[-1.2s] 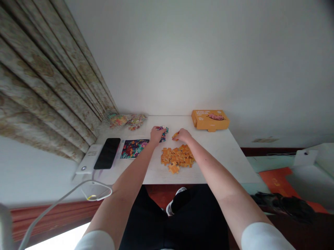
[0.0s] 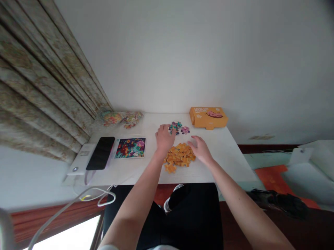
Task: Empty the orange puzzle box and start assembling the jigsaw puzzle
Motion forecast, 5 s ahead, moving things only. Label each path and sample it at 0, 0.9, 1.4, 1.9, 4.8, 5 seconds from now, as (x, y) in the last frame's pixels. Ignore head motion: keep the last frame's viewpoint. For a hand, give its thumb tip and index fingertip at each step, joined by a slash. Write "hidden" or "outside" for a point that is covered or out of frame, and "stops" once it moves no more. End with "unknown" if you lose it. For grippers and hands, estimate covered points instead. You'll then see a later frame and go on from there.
pile of jigsaw puzzle pieces: (180, 156) (178, 158) (178, 154) (178, 153) (157, 130) (159, 131)
left hand: (173, 129)/(170, 125) (173, 168)/(172, 151) (175, 157)/(176, 149) (178, 158)/(177, 148) (151, 126)/(161, 126) (153, 126)/(153, 124)
right hand: (188, 140)/(189, 135) (183, 156)/(186, 148) (181, 146)/(188, 147) (182, 141)/(185, 142) (156, 131)/(157, 126) (158, 136)/(157, 129)

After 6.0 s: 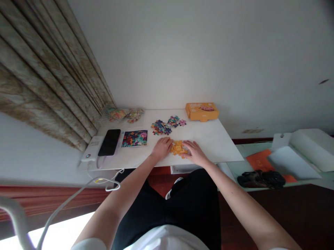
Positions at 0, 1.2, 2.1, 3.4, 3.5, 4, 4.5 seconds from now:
pile of jigsaw puzzle pieces: (161, 128) (161, 128) (161, 127) (167, 128) (167, 128) (169, 128) (169, 124)
small bunch of orange-backed jigsaw pieces: (178, 148) (175, 150) (164, 130) hidden hidden hidden hidden
left hand: (171, 146)/(174, 142) (172, 152)/(175, 145) (166, 139)/(169, 134) (169, 134)/(165, 126) (167, 131)/(164, 123) (165, 131)/(165, 128) (170, 132)/(168, 124)
right hand: (182, 155)/(180, 144) (174, 157)/(175, 147) (182, 135)/(177, 131) (167, 119)/(170, 115) (167, 120)/(171, 114) (168, 126)/(167, 122) (169, 127)/(171, 121)

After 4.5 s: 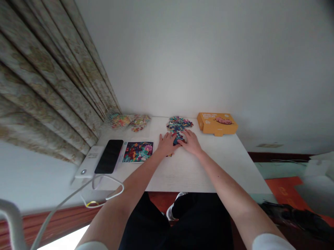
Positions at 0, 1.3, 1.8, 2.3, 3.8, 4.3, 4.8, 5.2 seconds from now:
pile of jigsaw puzzle pieces: (178, 135) (173, 127) (173, 128) (175, 126) (170, 124) stops
left hand: (179, 145)/(177, 135) (168, 136)/(168, 132) (167, 151)/(170, 147) (174, 150)/(178, 144) (171, 137)/(170, 132) (171, 137)/(172, 134) (183, 131)/(183, 128) (184, 131)/(183, 127)
right hand: (179, 139)/(180, 131) (170, 151)/(168, 144) (184, 149)/(179, 146) (177, 149)/(180, 138) (180, 129)/(185, 121) (185, 135)/(184, 127) (187, 141)/(186, 136) (190, 137)/(190, 133)

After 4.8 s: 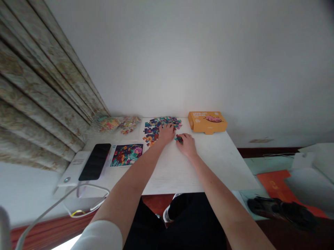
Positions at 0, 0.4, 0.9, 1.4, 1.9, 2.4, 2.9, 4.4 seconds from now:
left hand: (174, 131)/(174, 128) (175, 131)/(174, 128) (172, 142)/(173, 137) (167, 148)/(164, 140) (161, 149)/(158, 140) (162, 150)/(160, 143) (164, 150)/(164, 143) (163, 139)/(164, 133)
right hand: (178, 141)/(177, 137) (181, 137)/(181, 133) (184, 135)/(186, 130) (179, 141)/(176, 136) (170, 146)/(168, 139) (178, 149)/(177, 145) (171, 155)/(172, 147) (173, 149)/(175, 145)

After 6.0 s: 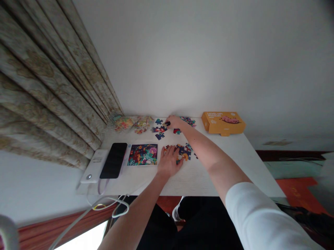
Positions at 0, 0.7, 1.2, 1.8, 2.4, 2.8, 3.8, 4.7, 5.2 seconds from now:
left hand: (182, 158)/(180, 149) (181, 158)/(180, 150) (182, 133)/(183, 128) (179, 127)/(179, 124) (180, 128)/(181, 120) (171, 128)/(170, 126) (175, 128)/(173, 125) (178, 161)/(180, 152) (178, 160)/(178, 150)
right hand: (164, 127)/(165, 122) (181, 125)/(181, 119) (192, 134)/(192, 130) (191, 131)/(192, 130) (188, 127)/(189, 124) (183, 126)/(181, 120) (186, 127)/(187, 124) (176, 125)/(176, 122) (187, 124)/(186, 122)

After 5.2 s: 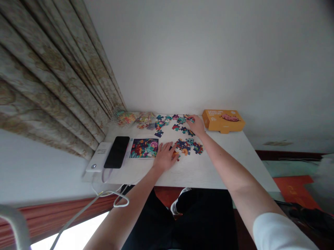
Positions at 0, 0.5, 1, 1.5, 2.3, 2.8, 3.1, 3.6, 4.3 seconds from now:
dark blue jigsaw piece: hidden hidden hidden hidden (180, 149) (179, 160) (181, 162) (185, 161) (186, 160)
orange and purple jigsaw piece: hidden hidden (188, 147) (187, 147) (189, 150) (187, 151) (186, 149) (187, 150) (183, 152)
left hand: (178, 155)/(178, 145) (178, 157)/(179, 146) (177, 143)/(178, 137) (182, 139)/(181, 134) (178, 150)/(181, 145) (179, 164)/(178, 158) (177, 168)/(181, 165) (180, 171)/(186, 166) (182, 170)/(187, 165)
right hand: (187, 120)/(187, 119) (188, 151)/(189, 144) (197, 148)/(194, 143) (189, 154)/(186, 145) (192, 155)/(188, 147) (191, 155)/(186, 148) (188, 152)/(186, 146) (188, 153)/(186, 148) (187, 152)/(181, 151)

